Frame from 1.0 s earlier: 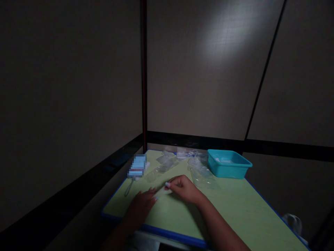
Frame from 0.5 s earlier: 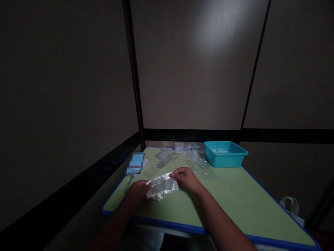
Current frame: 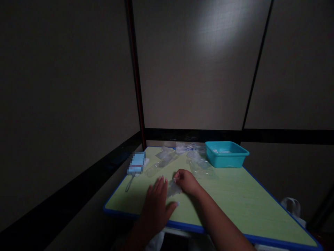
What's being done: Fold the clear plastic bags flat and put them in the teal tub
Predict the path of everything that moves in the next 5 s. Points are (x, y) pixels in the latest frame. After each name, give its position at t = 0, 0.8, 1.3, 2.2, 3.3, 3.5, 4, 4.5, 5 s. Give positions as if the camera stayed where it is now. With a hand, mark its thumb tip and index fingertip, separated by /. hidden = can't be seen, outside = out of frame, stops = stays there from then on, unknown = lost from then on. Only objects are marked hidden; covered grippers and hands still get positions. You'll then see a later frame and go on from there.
small folded clear plastic bag: (171, 188) (172, 186) (169, 183) (170, 186) (166, 188) (167, 188) (167, 189) (168, 188) (164, 188)
left hand: (173, 202)/(167, 182) (181, 206)/(168, 181) (181, 208)/(173, 179) (182, 208)/(174, 183) (162, 185)/(161, 188) (162, 181)/(161, 185) (161, 188)/(168, 184) (169, 206)/(174, 195) (169, 210)/(175, 198)
right hand: (177, 182)/(175, 180) (175, 178)/(175, 175) (171, 173)/(170, 174) (173, 182)/(176, 181) (170, 184)/(171, 185) (171, 184)/(172, 186) (172, 185)/(172, 186) (172, 182)/(171, 181) (165, 188)/(161, 178)

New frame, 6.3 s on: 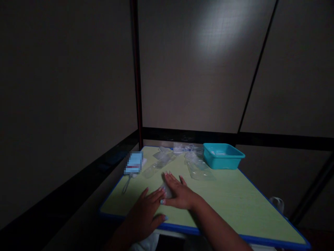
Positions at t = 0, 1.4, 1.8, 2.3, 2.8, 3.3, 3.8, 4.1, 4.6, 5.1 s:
small folded clear plastic bag: (166, 191) (165, 192) (163, 192) (164, 193) (163, 193) (164, 193) (163, 193) (162, 193) (163, 184) (165, 181)
left hand: (163, 217)/(169, 195) (159, 195)/(160, 192) (158, 202)/(157, 190) (159, 201)/(157, 191) (159, 201)/(158, 190) (158, 201)/(157, 190) (160, 200)/(158, 189) (162, 203)/(161, 187) (158, 183)/(162, 189) (161, 178)/(164, 184)
right hand: (164, 202)/(165, 174) (172, 193)/(164, 184) (172, 198)/(165, 186) (173, 193)/(167, 188) (173, 198)/(168, 185) (174, 190)/(170, 184) (172, 218)/(167, 203) (170, 212)/(164, 202) (170, 184)/(169, 174) (175, 175)/(175, 179)

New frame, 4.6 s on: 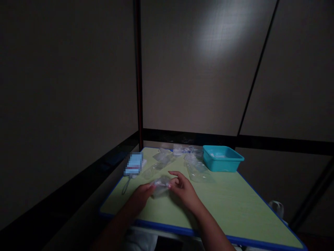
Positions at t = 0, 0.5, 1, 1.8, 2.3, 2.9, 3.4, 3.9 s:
small folded clear plastic bag: (162, 185) (164, 183) (163, 181) (164, 183) (163, 183) (163, 183) (167, 185) (174, 187)
left hand: (157, 185)/(161, 191) (160, 180)/(163, 186) (159, 179)/(162, 179) (158, 180)/(163, 178) (165, 182)/(166, 180) (164, 183)/(164, 180) (169, 186)/(169, 187) (174, 187)/(174, 188)
right hand: (169, 186)/(168, 176) (174, 177)/(174, 181) (178, 175)/(177, 180) (176, 182)/(175, 184) (171, 185)/(169, 186) (173, 190)/(171, 191) (177, 181)/(175, 175) (180, 179)/(178, 181)

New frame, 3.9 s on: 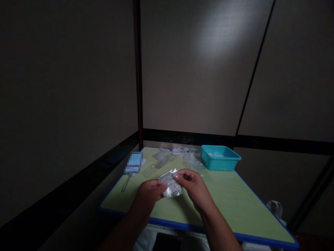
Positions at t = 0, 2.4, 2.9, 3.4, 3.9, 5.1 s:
small folded clear plastic bag: (171, 184) (217, 154) stops
clear glove-shaped plastic bag: (154, 167) (154, 167) (154, 167) (154, 167) (154, 167) (163, 160)
left hand: (171, 183)/(171, 184) (190, 169)/(193, 179) (191, 171)/(194, 181) (192, 171)/(194, 181) (192, 171)/(195, 181) (162, 164)/(160, 161)
right hand: (176, 175)/(175, 178) (224, 153)/(219, 155) (218, 155)/(218, 153) unknown

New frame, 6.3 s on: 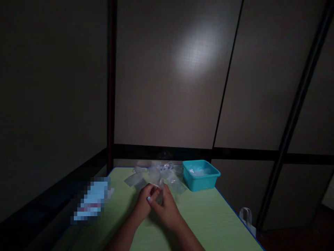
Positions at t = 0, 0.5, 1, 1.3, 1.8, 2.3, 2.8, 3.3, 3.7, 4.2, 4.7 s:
clear glove-shaped plastic bag: (154, 183) (164, 201) (164, 211) (167, 211) (159, 207) (164, 198) (162, 201) (162, 200) (162, 212) (160, 218) (159, 221)
left hand: (161, 190)/(158, 191) (152, 181)/(152, 188) (162, 195)/(160, 196) (159, 193)/(157, 195) (153, 183)/(150, 193) (154, 186)/(147, 190) (149, 182)/(151, 186) (146, 178)/(153, 176) (146, 178)/(157, 184) (157, 196)/(157, 190) (152, 184)/(153, 187)
right hand: (154, 200)/(155, 186) (179, 182)/(173, 187) (170, 188)/(171, 189) (179, 181)/(178, 186) (176, 184)/(177, 187) (187, 179)/(185, 182) (180, 182)/(180, 185) (183, 180)/(183, 184) (179, 182)/(178, 189) (179, 181)/(177, 190) (169, 194)/(173, 198)

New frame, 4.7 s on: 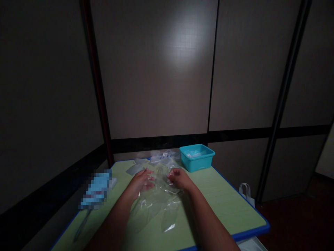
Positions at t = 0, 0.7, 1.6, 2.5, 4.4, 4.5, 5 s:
clear glove-shaped plastic bag: (158, 197) (159, 199) (144, 209) (146, 215) (147, 211) stops
left hand: (150, 169)/(151, 172) (157, 214)/(158, 191) (148, 245)/(154, 215) (138, 217)/(140, 204) (144, 182)/(143, 180) (142, 181)/(141, 178) (157, 218)/(157, 197)
right hand: (167, 175)/(171, 179) (176, 179)/(174, 180) (158, 221)/(161, 195) (157, 227)/(161, 198) (158, 228)/(161, 200) (158, 229)/(161, 200) (158, 232)/(162, 199)

